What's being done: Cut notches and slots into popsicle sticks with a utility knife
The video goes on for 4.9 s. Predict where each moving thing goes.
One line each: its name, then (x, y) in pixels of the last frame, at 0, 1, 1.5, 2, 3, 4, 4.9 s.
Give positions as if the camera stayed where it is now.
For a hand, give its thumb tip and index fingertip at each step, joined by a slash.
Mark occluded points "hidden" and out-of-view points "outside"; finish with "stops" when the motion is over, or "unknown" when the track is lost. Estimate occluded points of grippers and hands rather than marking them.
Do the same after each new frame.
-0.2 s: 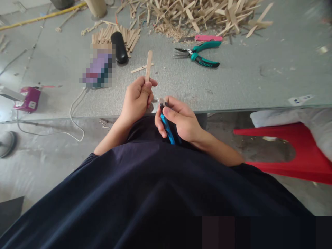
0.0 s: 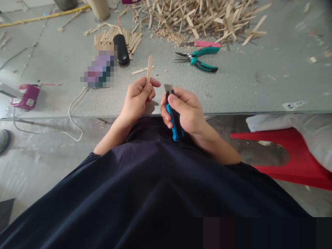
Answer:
wooden popsicle stick: (149, 73) (157, 79) stops
left hand: (152, 81)/(157, 87) (159, 85)/(153, 100) (157, 86)/(153, 100) (154, 88)/(153, 99) (159, 87)/(151, 101) (163, 84)/(156, 102) (158, 87)/(153, 101)
right hand: (165, 93)/(163, 105) (157, 92)/(159, 98) (158, 92)/(160, 99) stops

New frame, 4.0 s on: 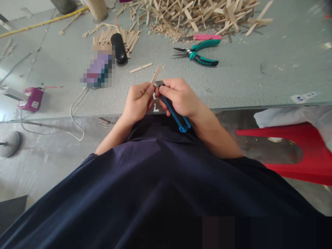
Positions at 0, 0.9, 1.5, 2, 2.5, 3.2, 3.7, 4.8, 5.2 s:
left hand: (159, 81)/(154, 99) (155, 84)/(151, 99) (159, 85)/(154, 101) (161, 85)/(152, 101) (155, 83)/(151, 99) (153, 86)/(152, 99) (155, 87)/(151, 100) (152, 85)/(153, 96) (155, 86)/(155, 92)

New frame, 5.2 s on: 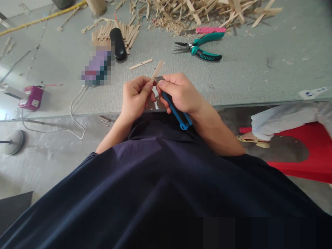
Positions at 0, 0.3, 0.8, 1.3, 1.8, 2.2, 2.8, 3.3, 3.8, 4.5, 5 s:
left hand: (155, 82)/(155, 89) (153, 81)/(150, 85) (152, 83)/(150, 86) (157, 81)/(150, 90) (152, 81)/(149, 88) (151, 81)/(149, 86) (156, 79)/(149, 88) stops
right hand: (154, 83)/(159, 95) (155, 83)/(159, 96) (153, 85)/(157, 97) (148, 82)/(158, 94) (149, 80)/(156, 95) (151, 80)/(156, 94) (146, 79)/(156, 95) (154, 84)/(159, 95) (152, 86)/(157, 97) (153, 78)/(158, 95) (156, 80)/(157, 93)

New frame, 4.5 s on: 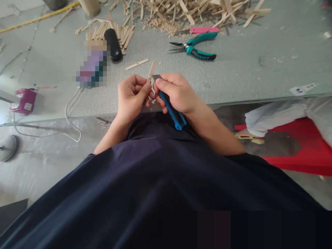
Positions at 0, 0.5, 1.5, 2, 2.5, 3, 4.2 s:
left hand: (156, 82)/(148, 89) (155, 84)/(148, 89) (150, 82)/(143, 89) (150, 83)/(143, 90) (152, 77)/(145, 85) (152, 80)/(144, 87) (149, 86)/(143, 90)
right hand: (150, 78)/(156, 95) (153, 80)/(154, 93) (147, 85)/(151, 98) (142, 85)/(154, 97) (148, 83)/(154, 96) (149, 84)/(154, 95) (149, 88)/(153, 98)

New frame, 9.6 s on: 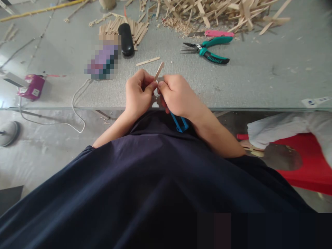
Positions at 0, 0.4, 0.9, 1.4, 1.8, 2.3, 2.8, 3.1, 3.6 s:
left hand: (159, 80)/(149, 85) (163, 76)/(152, 82) (164, 76)/(155, 82) (163, 78)/(156, 82) (164, 75)/(155, 82) (160, 76)/(155, 81) (163, 79)/(152, 85) (162, 75)/(153, 83) (164, 76)/(156, 81)

